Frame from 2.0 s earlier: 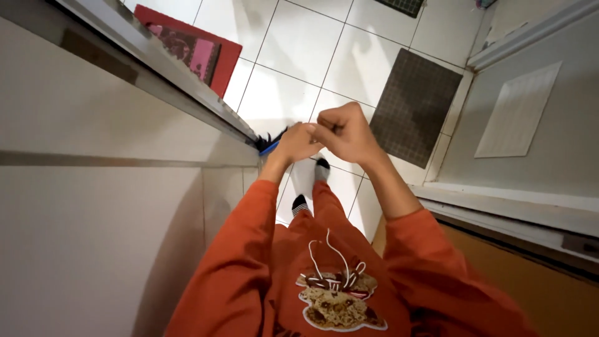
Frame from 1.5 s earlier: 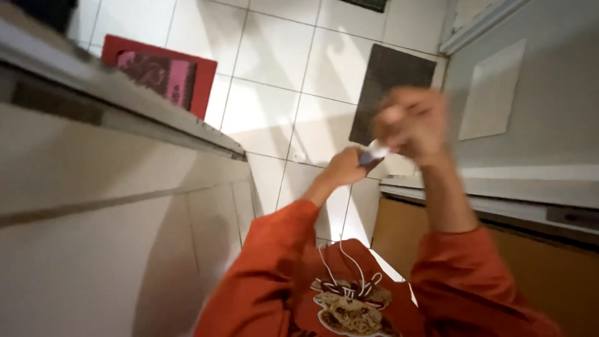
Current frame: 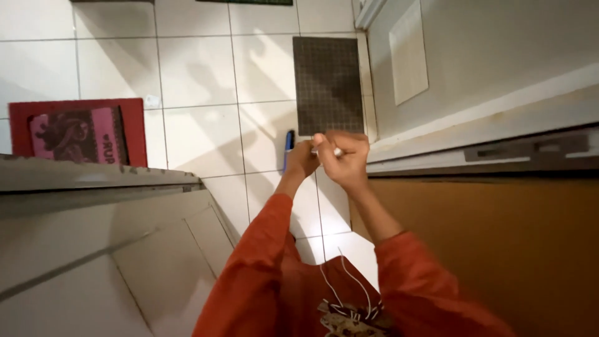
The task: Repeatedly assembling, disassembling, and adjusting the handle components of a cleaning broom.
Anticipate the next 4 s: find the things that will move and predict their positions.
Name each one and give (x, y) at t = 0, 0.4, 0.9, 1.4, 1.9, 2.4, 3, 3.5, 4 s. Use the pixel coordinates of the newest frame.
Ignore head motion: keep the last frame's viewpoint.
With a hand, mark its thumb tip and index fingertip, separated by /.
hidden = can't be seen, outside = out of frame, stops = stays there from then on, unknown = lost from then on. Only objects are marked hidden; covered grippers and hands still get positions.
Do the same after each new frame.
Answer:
blue broom with white grip: (309, 152) (268, 137) (270, 179) (288, 309) outside outside outside outside outside
white door with metal handle: (112, 276) (112, 276) (112, 276) (112, 276) (112, 276) outside outside outside outside
left hand: (323, 149)/(320, 152) (299, 142)/(299, 140) (292, 153)/(287, 153) (272, 250)/(240, 252) outside outside outside outside outside
right hand: (318, 135)/(330, 156) (333, 128)/(328, 148) (271, 157)/(287, 170) outside outside outside outside outside outside

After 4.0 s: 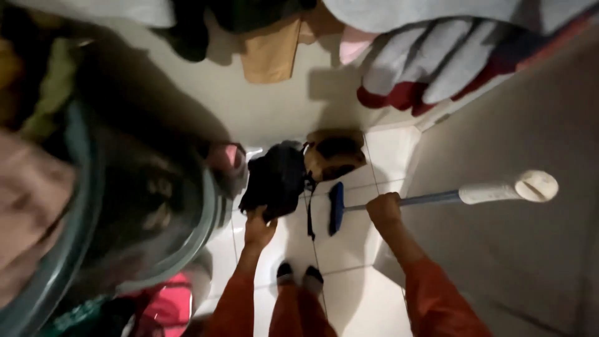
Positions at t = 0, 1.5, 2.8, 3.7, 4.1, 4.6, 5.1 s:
blue broom with white grip: (412, 200) (382, 164) (292, 170) (330, 162) (347, 210) (382, 239) (386, 232)
black backpack: (274, 180) (251, 268) (245, 292) (253, 271) (254, 247) (254, 225) (260, 190)
left hand: (276, 219)/(267, 206) (247, 291)/(235, 293) (239, 336)/(221, 328) (243, 307)/(229, 301) (243, 272)/(232, 269) (246, 235)/(236, 229) (236, 202)/(226, 196)
right hand: (380, 211)/(383, 212) (347, 191)/(346, 187) (283, 190)/(278, 185) (316, 174)/(320, 172) (329, 208)/(329, 206) (363, 237)/(364, 232) (356, 226)/(360, 223)

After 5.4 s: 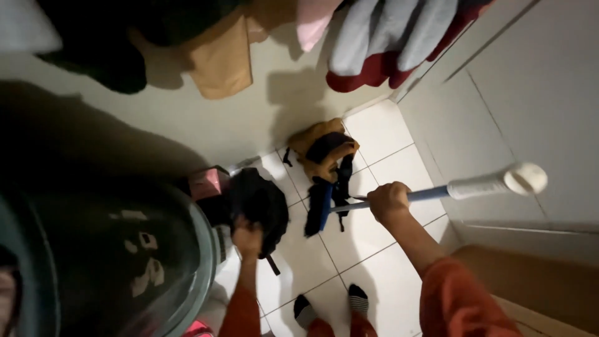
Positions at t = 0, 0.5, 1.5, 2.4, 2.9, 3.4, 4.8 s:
blue broom with white grip: (407, 197) (422, 145) (403, 149) (403, 190) (420, 184) (392, 133) (449, 136)
black backpack: (255, 208) (319, 207) stops
tan and navy backpack: (324, 150) (324, 150) (322, 148) (323, 147) (305, 143) (310, 142) (326, 159)
left hand: (257, 218)/(241, 210) (478, 146)/(463, 105) (328, 171)/(303, 156) (321, 156)/(305, 153) (308, 154)/(298, 148) (317, 156)/(305, 144) (330, 165)/(315, 162)
right hand: (382, 210)/(381, 207) (371, 173)/(366, 157) (381, 146)/(384, 158) (422, 167)/(421, 180) (448, 158)/(445, 174) (377, 129)/(373, 139) (453, 124)/(445, 135)

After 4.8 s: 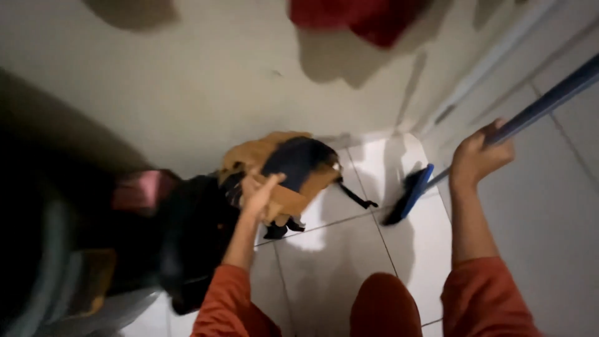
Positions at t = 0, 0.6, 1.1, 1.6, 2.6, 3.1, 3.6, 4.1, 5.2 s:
blue broom with white grip: (487, 142) (412, 122) (446, 130) (408, 136) (449, 161) (580, 155) (562, 205) (594, 222) outside
white door with metal handle: (543, 187) (543, 187) (543, 187) (543, 187) (543, 187) (543, 187) (543, 187) (543, 187) outside
tan and navy backpack: (283, 171) (203, 202) (215, 202) (282, 197) stops
left hand: (279, 176)/(258, 169) (177, 215)/(139, 216) (238, 200)/(203, 188) (396, 167)/(392, 152) (470, 199)/(463, 194) (542, 180)/(556, 176) (563, 231)/(549, 224) (594, 238)/(563, 243) outside
right hand: (498, 117)/(479, 140) (395, 107)/(384, 134) (446, 84)/(442, 114) (532, 70)/(534, 84) (532, 178)/(521, 181) outside outside outside outside

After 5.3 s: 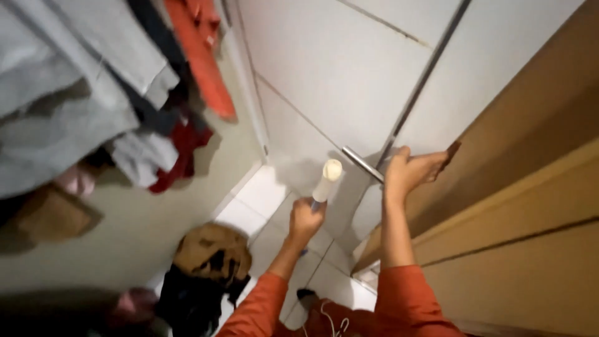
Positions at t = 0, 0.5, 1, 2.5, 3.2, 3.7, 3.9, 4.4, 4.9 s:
blue broom with white grip: (314, 208) outside outside (226, 277) (289, 183) (281, 186) (284, 156) (285, 140) (331, 189)
white door with metal handle: (356, 84) (294, 152) (219, 206) (189, 149) stops
left hand: (326, 198)/(319, 210) (237, 311)/(241, 324) outside (237, 255)/(240, 262) (310, 168)/(313, 180) (299, 183)/(299, 193) (307, 155)/(305, 166) (304, 158)/(299, 161) (344, 223)/(352, 224)
right hand: (408, 150)/(436, 149) (320, 225)/(349, 210) (161, 266)/(183, 235) (245, 222)/(230, 232) (302, 143)/(311, 160) (290, 189)/(295, 191) (303, 149)/(312, 157) (282, 149)/(288, 157) (341, 158)/(342, 165)

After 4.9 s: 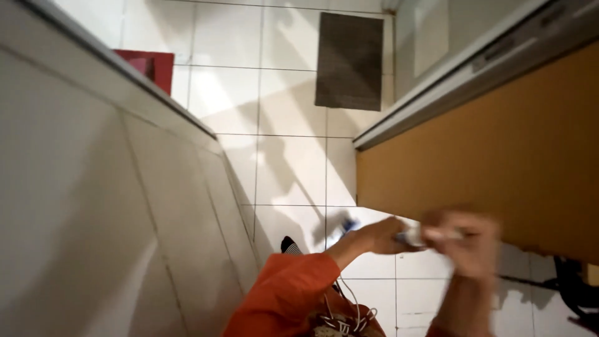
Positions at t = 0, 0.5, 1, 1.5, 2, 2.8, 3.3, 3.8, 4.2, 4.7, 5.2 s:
blue broom with white grip: (393, 236) (319, 184) (374, 140) (248, 59) (311, 29) outside outside outside outside outside outside
left hand: (412, 250)/(415, 240) (339, 206)/(337, 201) (385, 151)/(385, 142) (283, 81)/(276, 85) (331, 68)/(327, 72) (345, 2)/outside outside outside outside outside outside
right hand: (430, 230)/(442, 245) (357, 217)/(371, 234) (434, 80)/(432, 109) (278, 64)/(294, 76) outside/(300, 12) outside outside outside outside outside outside

